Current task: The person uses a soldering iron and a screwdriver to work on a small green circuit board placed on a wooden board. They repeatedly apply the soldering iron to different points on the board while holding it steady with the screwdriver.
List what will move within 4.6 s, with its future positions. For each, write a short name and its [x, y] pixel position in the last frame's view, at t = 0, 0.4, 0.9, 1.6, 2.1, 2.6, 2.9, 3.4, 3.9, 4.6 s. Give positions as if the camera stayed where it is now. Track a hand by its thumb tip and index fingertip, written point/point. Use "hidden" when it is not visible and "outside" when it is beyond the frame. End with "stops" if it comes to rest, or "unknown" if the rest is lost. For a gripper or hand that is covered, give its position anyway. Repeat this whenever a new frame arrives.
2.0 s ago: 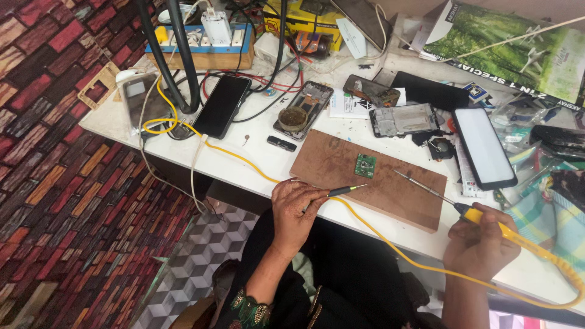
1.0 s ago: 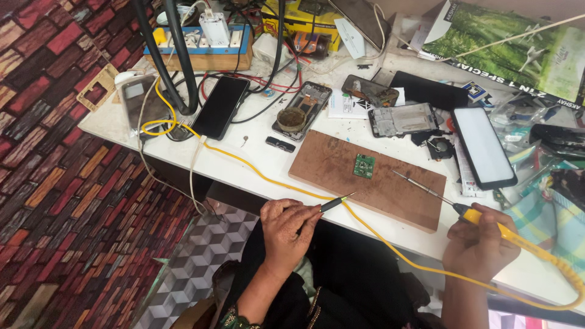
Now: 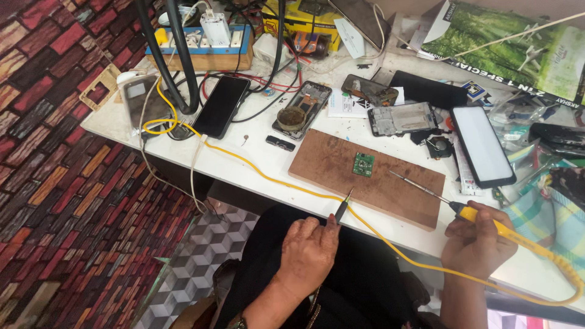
black and green screwdriver: [339, 215] [348, 219] [354, 218] [348, 215] [360, 220] [338, 213] [355, 216] [356, 216] [348, 213] [350, 217]
left hand: [338, 228]/[333, 208] [348, 235]/[342, 222] [351, 237]/[347, 221] [349, 230]/[343, 218] [358, 237]/[354, 222] [341, 225]/[334, 213] [352, 232]/[349, 214] [354, 230]/[350, 215] [346, 225]/[341, 217] [343, 235]/[345, 219]

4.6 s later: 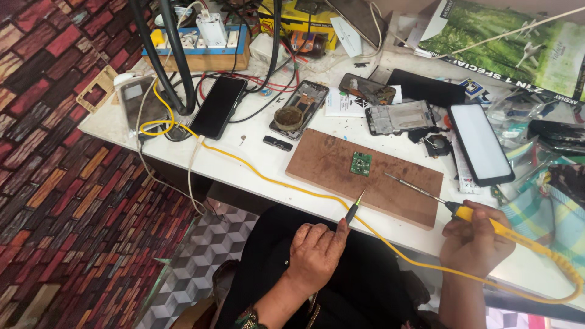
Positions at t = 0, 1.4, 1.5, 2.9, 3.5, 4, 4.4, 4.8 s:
black and green screwdriver: [349, 217] [323, 223] [309, 200] [328, 183] [329, 183] [328, 182] [318, 162] [316, 134]
left hand: [342, 235]/[343, 218] [318, 235]/[315, 222] [299, 213]/[296, 206] [321, 177]/[325, 178] [324, 177]/[327, 177] [322, 176]/[325, 177] [307, 156]/[311, 156] [305, 128]/[310, 129]

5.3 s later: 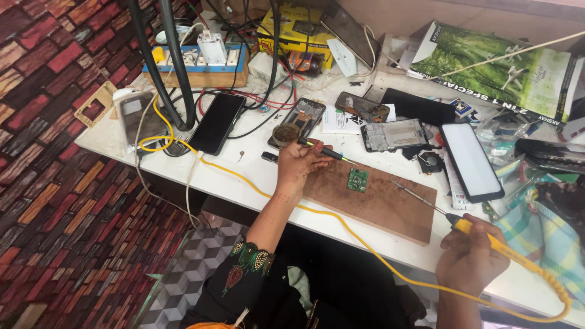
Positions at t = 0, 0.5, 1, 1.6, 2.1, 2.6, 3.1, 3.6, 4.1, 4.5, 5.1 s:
yellow soldering iron: [460, 224] [458, 215] [452, 182] [447, 186] [444, 185] [442, 185] stops
left hand: [318, 147]/[320, 143] [324, 146]/[326, 147] [325, 149]/[327, 148] stops
right hand: [481, 226]/[470, 225] [479, 214]/[470, 215] [471, 181]/[460, 178] [464, 181]/[453, 180] [465, 181]/[453, 180] [461, 180]/[451, 179] [460, 181]/[448, 179] stops

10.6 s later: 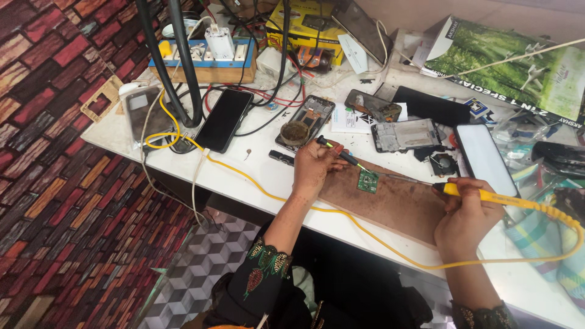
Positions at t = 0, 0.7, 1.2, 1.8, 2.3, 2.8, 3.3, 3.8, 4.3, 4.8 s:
right hand: [467, 185]/[459, 185] [467, 183]/[458, 184] [466, 184]/[458, 185] [465, 184]/[458, 184] [464, 185]/[457, 183] [474, 184]/[461, 181] [471, 182]/[459, 182] [471, 183]/[460, 182] [475, 176]/[464, 181] [482, 171]/[459, 188]

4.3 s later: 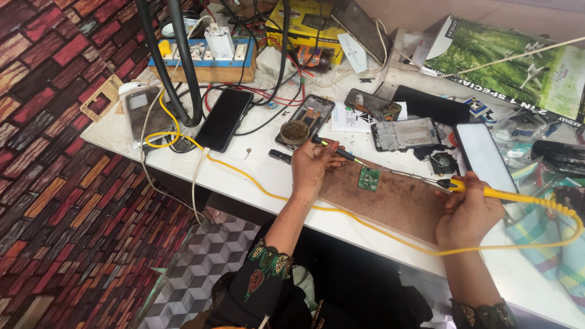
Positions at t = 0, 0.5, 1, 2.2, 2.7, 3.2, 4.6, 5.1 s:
yellow soldering iron: [453, 185] [456, 186] [456, 183] [464, 178] [469, 181] [454, 195] [442, 202] [440, 203]
right hand: [475, 175]/[464, 180] [482, 170]/[458, 187] [481, 171]/[460, 178] [472, 173]/[465, 170] [475, 177]/[471, 173] [460, 190]/[456, 187] [444, 200]/[446, 196] [442, 202]/[442, 197]

